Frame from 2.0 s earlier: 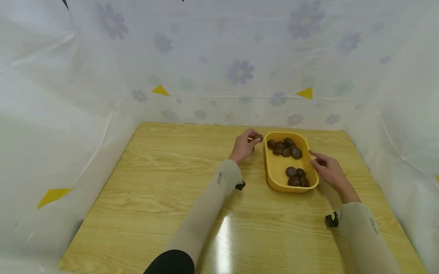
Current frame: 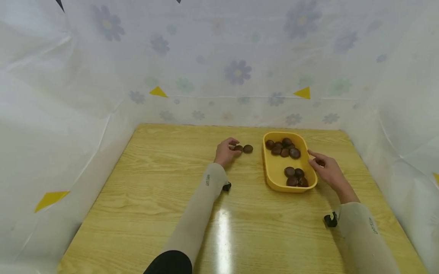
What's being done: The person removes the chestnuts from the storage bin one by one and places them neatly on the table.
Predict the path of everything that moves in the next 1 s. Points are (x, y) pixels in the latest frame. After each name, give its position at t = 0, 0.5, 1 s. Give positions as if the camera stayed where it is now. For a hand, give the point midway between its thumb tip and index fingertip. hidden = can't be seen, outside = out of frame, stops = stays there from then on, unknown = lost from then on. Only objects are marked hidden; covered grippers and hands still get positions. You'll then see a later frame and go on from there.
left hand: (242, 147) (254, 139) (289, 150)

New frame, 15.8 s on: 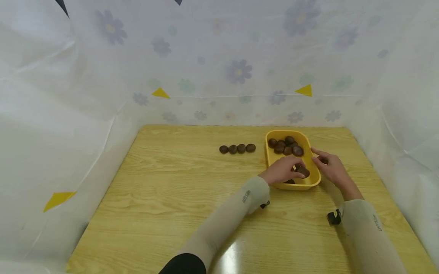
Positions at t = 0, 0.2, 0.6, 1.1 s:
brown chestnut: (303, 172) (300, 168) (287, 158) (261, 148)
left hand: (308, 173) (304, 169) (292, 159) (266, 148)

